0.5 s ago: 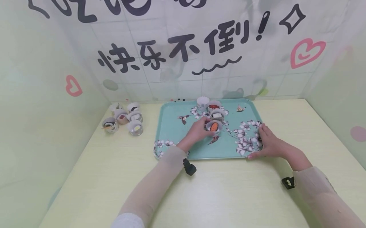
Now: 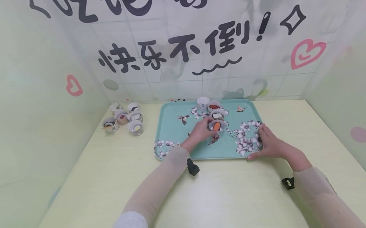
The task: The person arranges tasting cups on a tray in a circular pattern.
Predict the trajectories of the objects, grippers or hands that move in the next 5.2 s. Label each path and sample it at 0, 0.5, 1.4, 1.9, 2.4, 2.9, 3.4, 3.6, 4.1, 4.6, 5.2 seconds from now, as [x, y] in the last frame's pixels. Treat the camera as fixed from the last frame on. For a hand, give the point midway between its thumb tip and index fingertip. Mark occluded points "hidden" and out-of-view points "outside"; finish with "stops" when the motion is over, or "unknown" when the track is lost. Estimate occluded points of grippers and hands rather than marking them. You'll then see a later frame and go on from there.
left hand: [211, 126] [213, 125] [211, 125] [208, 125] [204, 125] [198, 124] [187, 123] [183, 123] [170, 124] [154, 123] [132, 119]

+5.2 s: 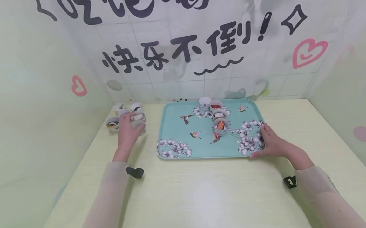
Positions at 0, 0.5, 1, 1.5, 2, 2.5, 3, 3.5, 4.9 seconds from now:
cup with yellow-topped sushi: [139, 128] [139, 128] [138, 127] [138, 127] [141, 125] [149, 124] [160, 122] [175, 123] [212, 136]
left hand: [135, 119] [130, 121] [131, 124] [133, 126] [134, 124] [143, 122] [155, 121] [169, 121] [206, 135]

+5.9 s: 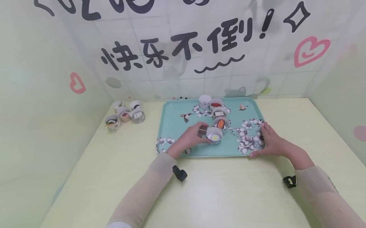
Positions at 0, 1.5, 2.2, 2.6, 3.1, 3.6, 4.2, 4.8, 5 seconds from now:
cup with seaweed hand roll: [113, 123] [113, 123] [113, 123] [113, 123] [113, 123] [112, 122] [112, 123] [121, 122] [130, 120]
left hand: [205, 133] [161, 121] [129, 115] [109, 112] [105, 118] [107, 122] [106, 123] [115, 120] [124, 119]

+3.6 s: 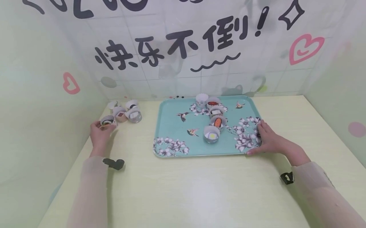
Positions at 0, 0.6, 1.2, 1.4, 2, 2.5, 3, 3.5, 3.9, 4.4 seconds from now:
cup with seaweed hand roll: [108, 123] [107, 124] [116, 123] [126, 121] [165, 120] [189, 128] [195, 133] [199, 136] stops
left hand: [102, 122] [102, 124] [111, 121] [120, 119] [160, 119] [183, 126] [191, 131] [194, 134] [187, 131] [166, 119]

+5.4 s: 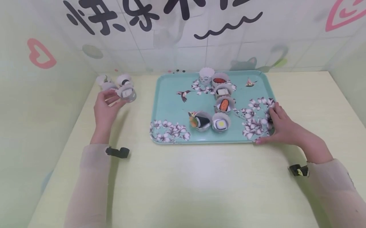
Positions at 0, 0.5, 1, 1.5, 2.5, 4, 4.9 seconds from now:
cup with white sushi: [128, 94] [128, 94] [127, 93] [128, 94] [137, 97] [181, 106] [189, 112]
left hand: [115, 96] [116, 97] [120, 94] [121, 94] [129, 95] [174, 105] [184, 112]

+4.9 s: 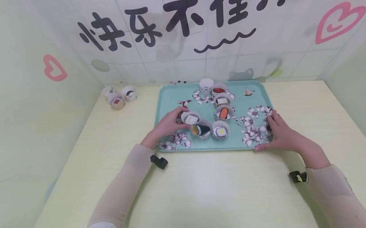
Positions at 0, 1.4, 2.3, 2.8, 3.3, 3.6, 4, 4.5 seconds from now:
left hand: [185, 120] [167, 111] [144, 105] [124, 99] [111, 99] [107, 99] [108, 100] [110, 100]

